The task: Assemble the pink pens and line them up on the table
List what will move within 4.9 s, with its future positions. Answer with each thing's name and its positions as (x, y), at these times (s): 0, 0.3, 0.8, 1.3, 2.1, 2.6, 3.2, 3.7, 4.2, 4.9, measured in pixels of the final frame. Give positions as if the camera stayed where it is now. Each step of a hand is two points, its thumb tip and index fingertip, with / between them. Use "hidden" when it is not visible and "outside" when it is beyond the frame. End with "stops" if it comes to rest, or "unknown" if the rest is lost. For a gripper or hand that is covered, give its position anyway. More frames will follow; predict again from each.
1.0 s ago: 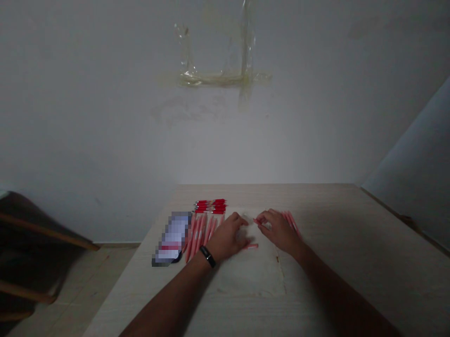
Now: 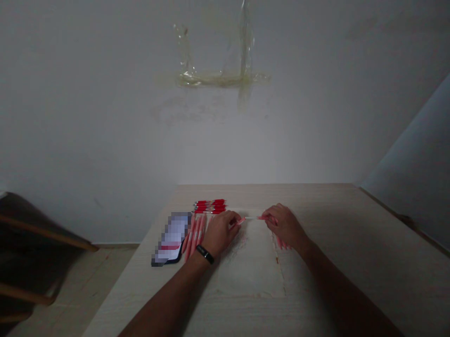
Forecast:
pink pen: (262, 217) (262, 218) (262, 217) (262, 217) (251, 223) (250, 224) (250, 226) (250, 226) (249, 226) (236, 218)
right hand: (269, 220)/(263, 219) (269, 219)/(264, 219) (270, 219)/(265, 219) (271, 219)/(265, 219) (258, 224)/(256, 222) (259, 223)/(261, 226) (258, 224)/(261, 227) (256, 226)/(261, 230) (257, 223)/(263, 234) (259, 227)/(254, 224)

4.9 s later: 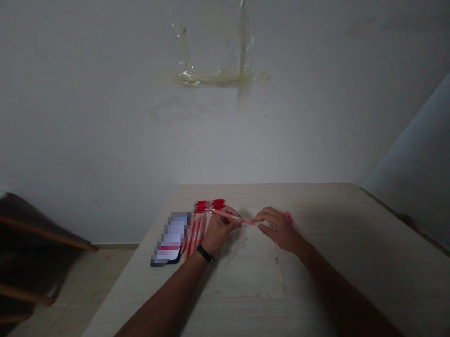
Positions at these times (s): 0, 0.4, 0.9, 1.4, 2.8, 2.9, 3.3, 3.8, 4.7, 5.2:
pink pen: (235, 218) (235, 220) (238, 220) (240, 221) (262, 219) (259, 221) (258, 225) (258, 226) (252, 214) (245, 216)
left hand: (244, 220)/(238, 220) (245, 222)/(241, 222) (246, 222)/(241, 221) (246, 223)/(242, 222) (250, 228)/(246, 223) (253, 237)/(249, 224) (246, 258)/(248, 230) (246, 258)/(248, 229) (248, 225)/(251, 222) (239, 214)/(243, 216)
right hand: (258, 226)/(254, 224) (256, 228)/(256, 228) (257, 227)/(256, 227) (255, 231)/(256, 230) (263, 218)/(261, 220) (260, 220)/(259, 223) (258, 221)/(260, 228) (260, 221)/(262, 228) (260, 219)/(264, 218) (260, 223)/(254, 219)

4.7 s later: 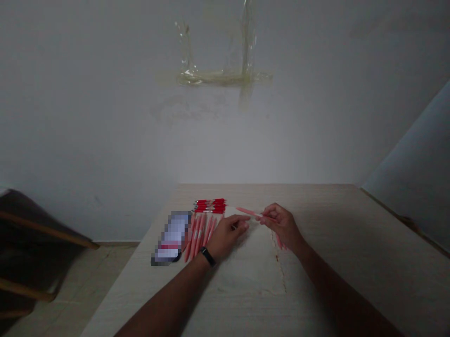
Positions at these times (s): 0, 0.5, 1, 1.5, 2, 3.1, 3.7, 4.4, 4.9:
pink pen: (253, 214) (246, 216) (246, 222) (246, 222) (247, 225) (302, 219) (303, 229) stops
left hand: (249, 226)/(251, 222) (240, 214)/(243, 216) (241, 216)/(245, 218) (243, 217)/(246, 219) (243, 218)/(246, 221) (251, 230)/(252, 223) (251, 235)/(254, 226) stops
right hand: (261, 220)/(265, 218) (261, 223)/(255, 219) (260, 239)/(257, 228) (260, 239)/(258, 231) (260, 242)/(259, 233) (306, 224)/(307, 229) (305, 226)/(307, 229) (304, 227)/(303, 228) (304, 227)/(302, 227)

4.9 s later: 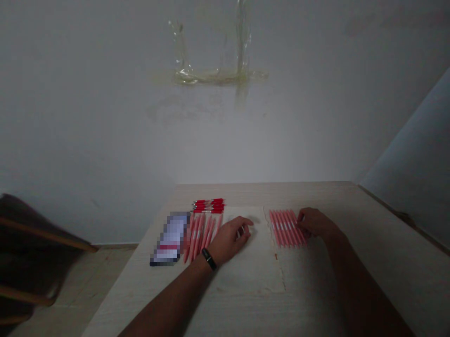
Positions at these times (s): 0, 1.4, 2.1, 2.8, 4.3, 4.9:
pink pen: (219, 225) (220, 223) (242, 221) (241, 221) (248, 224) (248, 225)
left hand: (248, 234)/(253, 226) (219, 224)/(213, 231) (238, 226)/(239, 227) (245, 221)/(241, 222) (245, 226)/(245, 228) (245, 226)/(246, 228)
right hand: (302, 225)/(300, 225) (263, 223)/(267, 229) (257, 238)/(254, 234) (253, 226)/(252, 223) (254, 226)/(256, 228) (253, 224)/(256, 229)

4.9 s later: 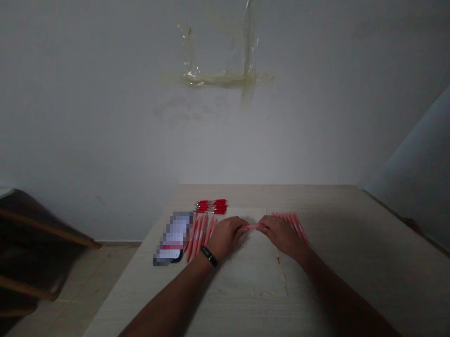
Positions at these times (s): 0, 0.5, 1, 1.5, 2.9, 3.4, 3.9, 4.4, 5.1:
pink pen barrel: hidden hidden hidden hidden hidden hidden (238, 224) (245, 232) (248, 238)
left hand: (248, 228)/(249, 230) (248, 228)/(249, 230) (248, 228)/(249, 229) (248, 228)/(248, 229) (247, 229)/(249, 228) (244, 228)/(247, 228) (241, 224)/(240, 225) (245, 234)/(247, 235) (251, 239)/(251, 236)
right hand: (256, 226)/(259, 232) (256, 227)/(258, 231) (258, 225)/(259, 231) (258, 227)/(257, 230) (260, 232)/(257, 231) (262, 237)/(250, 231) (267, 235)/(255, 231) (262, 231)/(257, 231) (259, 234)/(257, 232)

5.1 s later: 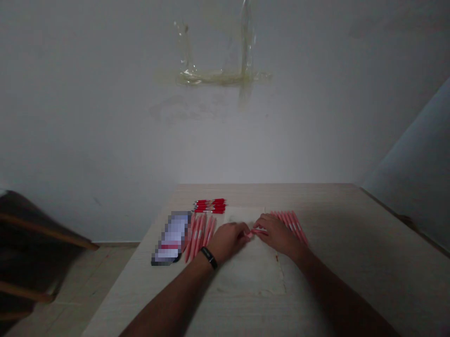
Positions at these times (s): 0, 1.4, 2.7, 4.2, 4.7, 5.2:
pink pen: (257, 230) (254, 230) (264, 224) (253, 230) stops
pink pen barrel: (247, 237) (246, 246) stops
left hand: (249, 238)/(249, 235) (242, 233)/(246, 233) (235, 232)/(239, 232) (249, 238)/(247, 240) (250, 236)/(247, 240) (244, 234)/(246, 236)
right hand: (257, 233)/(256, 231) (257, 232)/(253, 233) (268, 226)/(262, 226) (255, 232)/(250, 233) stops

